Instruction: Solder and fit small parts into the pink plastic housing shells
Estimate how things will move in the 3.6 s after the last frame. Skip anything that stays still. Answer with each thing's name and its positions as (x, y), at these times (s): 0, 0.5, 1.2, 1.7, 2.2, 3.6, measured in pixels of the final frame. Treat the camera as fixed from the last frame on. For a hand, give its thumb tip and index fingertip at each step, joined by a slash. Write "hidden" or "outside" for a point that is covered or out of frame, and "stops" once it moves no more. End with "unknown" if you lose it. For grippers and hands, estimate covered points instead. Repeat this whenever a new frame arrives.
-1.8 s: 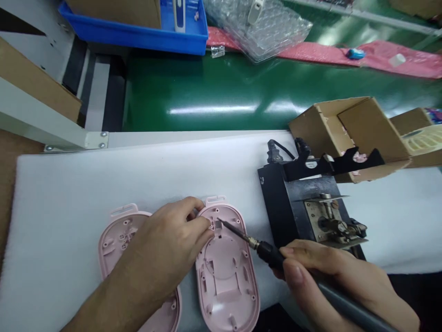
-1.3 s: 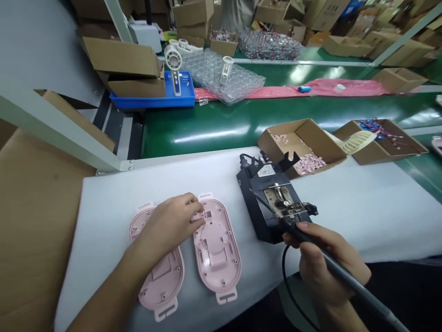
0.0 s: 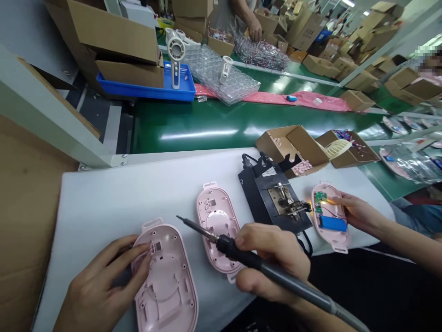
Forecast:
black soldering iron: (262, 267) (237, 268) (203, 274) (199, 274) (201, 274) (200, 268)
pink plastic housing shell: (166, 281) (168, 280) (162, 296) (161, 297) (161, 298) (160, 294)
left hand: (149, 258)/(151, 250) (147, 262)/(150, 250) (147, 263)/(154, 257) stops
right hand: (240, 286)/(237, 248) (209, 264)/(210, 253) (194, 259)/(187, 268) (191, 259)/(183, 271) (190, 257)/(185, 270) (192, 259)/(189, 264)

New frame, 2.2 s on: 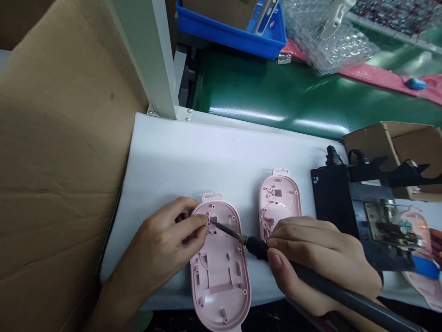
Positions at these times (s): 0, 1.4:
black soldering iron: (294, 269) (285, 260)

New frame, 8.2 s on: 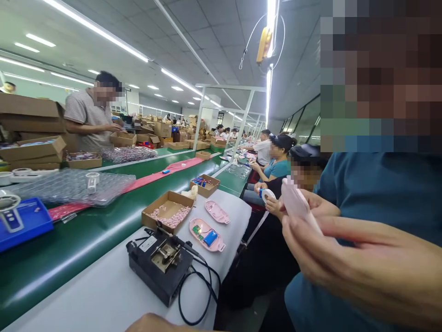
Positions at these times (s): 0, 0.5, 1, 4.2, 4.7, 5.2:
pink plastic housing shell: hidden hidden outside (125, 326) outside outside

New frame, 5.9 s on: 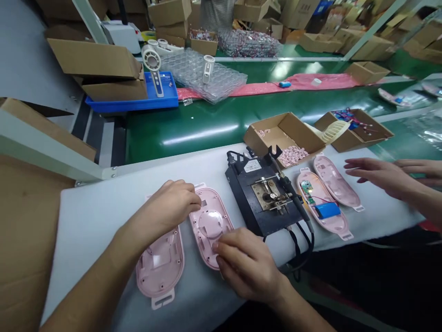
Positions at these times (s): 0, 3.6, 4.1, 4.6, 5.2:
pink plastic housing shell: (211, 227) (209, 212) (209, 231) stops
pink plastic housing shell: (160, 256) (160, 256) (160, 256) (141, 255) (142, 267)
small pink plastic button part: hidden hidden hidden (241, 181) (140, 224)
left hand: (197, 202)/(199, 209) (198, 188)/(197, 175) unknown
right hand: (220, 256)/(212, 247) (226, 254)/(220, 245) (270, 119)/(275, 115) (231, 207)/(220, 202) (148, 223)/(147, 227)

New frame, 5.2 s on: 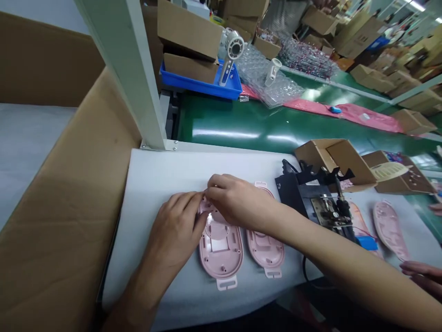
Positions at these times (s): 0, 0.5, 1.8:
small pink plastic button part: (206, 199) (207, 204) (215, 203)
left hand: (204, 211)/(207, 196) (202, 208)/(207, 198) (207, 201)/(214, 200)
right hand: (216, 200)/(212, 203) (212, 201)/(218, 207) (229, 214)/(216, 203)

